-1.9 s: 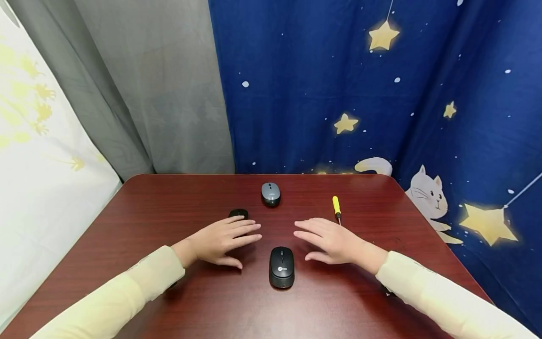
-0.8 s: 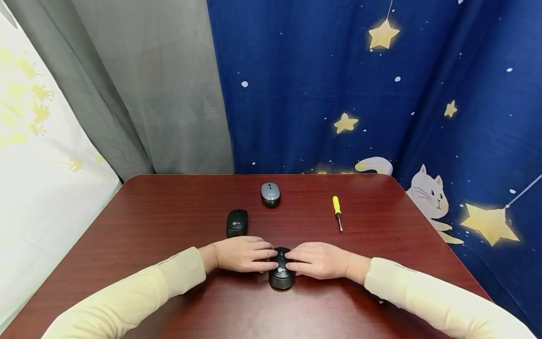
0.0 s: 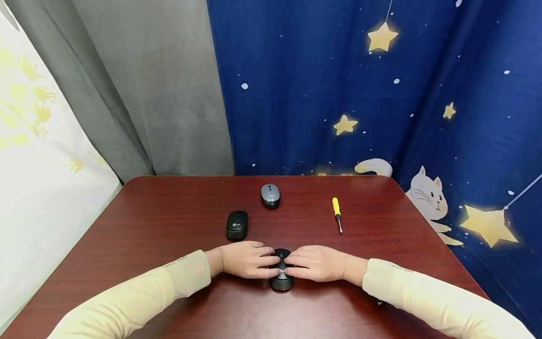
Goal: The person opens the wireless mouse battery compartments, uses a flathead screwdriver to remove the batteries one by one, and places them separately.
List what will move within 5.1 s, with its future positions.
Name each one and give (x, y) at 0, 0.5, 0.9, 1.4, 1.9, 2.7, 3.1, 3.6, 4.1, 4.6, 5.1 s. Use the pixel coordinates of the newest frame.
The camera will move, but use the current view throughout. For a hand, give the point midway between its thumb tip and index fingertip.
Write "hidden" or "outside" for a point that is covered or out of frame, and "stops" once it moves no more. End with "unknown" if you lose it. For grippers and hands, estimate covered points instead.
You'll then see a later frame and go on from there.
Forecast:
black wireless mouse: (281, 269) (281, 267) (282, 263) (280, 250) (278, 239) (278, 242) (278, 246) (275, 249) stops
left hand: (270, 273) (270, 269) (269, 263) (268, 248) (265, 234) (266, 234) (268, 242) (266, 244) (267, 246) stops
right hand: (286, 272) (286, 270) (286, 267) (284, 249) (282, 235) (283, 234) (282, 239) (282, 235) (276, 233) (272, 238) (274, 237)

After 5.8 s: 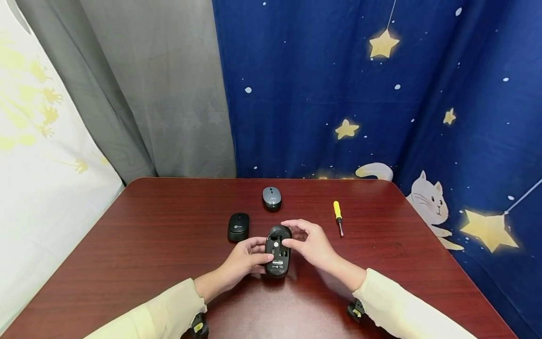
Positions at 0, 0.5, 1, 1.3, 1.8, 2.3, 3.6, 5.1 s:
black curved battery cover: (284, 232) (292, 223) (303, 224) (306, 233) (306, 242) stops
right hand: (278, 233) (288, 220) (301, 224) (303, 233) (304, 242) (305, 242) (305, 243) (335, 202)

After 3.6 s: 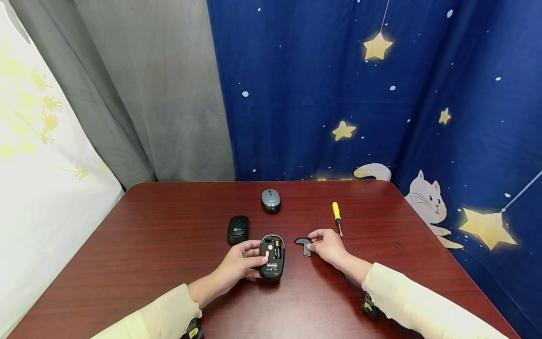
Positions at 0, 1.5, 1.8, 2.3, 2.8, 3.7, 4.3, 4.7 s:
yellow-handled flathead screwdriver: (337, 218) (337, 217) (337, 218) (337, 218) (337, 217) (340, 216) (330, 210) (327, 209)
right hand: (304, 244) (333, 203) (333, 205) (333, 207) (332, 209) (334, 205) (325, 197) (325, 195)

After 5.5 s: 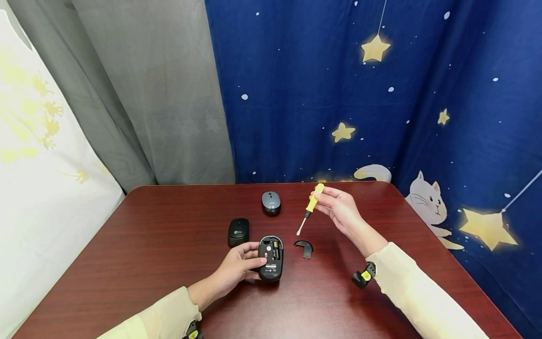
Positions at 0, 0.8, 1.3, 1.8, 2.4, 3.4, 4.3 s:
black wireless mouse: (270, 258) (270, 258) (271, 259) (271, 260) (270, 259) (273, 267) (276, 270)
yellow-handled flathead screwdriver: (311, 207) (294, 213) (289, 215) (286, 221) (279, 229) (285, 219) (290, 226)
black and gold battery: (276, 250) (276, 250) (277, 251) (277, 253) (276, 251) (280, 259) (283, 263)
left hand: (261, 254) (261, 255) (261, 255) (262, 256) (261, 256) (264, 262) (267, 265)
right hand: (310, 192) (294, 196) (286, 203) (280, 213) (272, 228) (279, 203) (286, 213)

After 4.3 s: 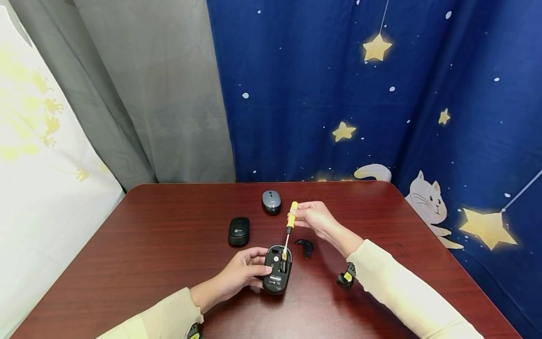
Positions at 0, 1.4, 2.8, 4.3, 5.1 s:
right hand: (286, 212) (291, 200) (288, 203) (287, 217) (287, 220)

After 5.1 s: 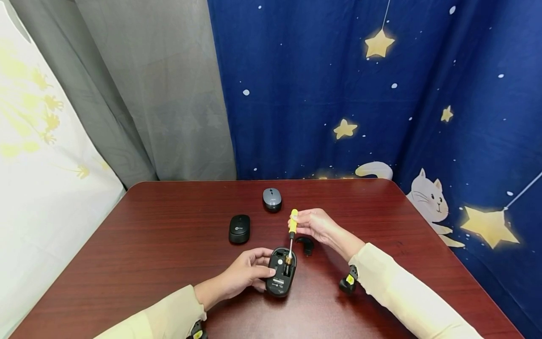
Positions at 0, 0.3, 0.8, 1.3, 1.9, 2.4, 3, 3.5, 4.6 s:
black wireless mouse: (281, 271) (281, 273) (278, 270) (276, 268) stops
yellow-handled flathead screwdriver: (292, 232) (291, 230) (295, 218) (310, 206) (323, 203) (331, 211) (334, 218) stops
black and gold battery: (288, 266) (288, 266) (285, 263) (283, 260) (280, 258) stops
left hand: (273, 266) (273, 267) (270, 266) (267, 264) stops
right hand: (287, 218) (287, 217) (292, 203) (308, 190) (323, 188) (327, 197) (328, 206) (327, 210) (327, 211)

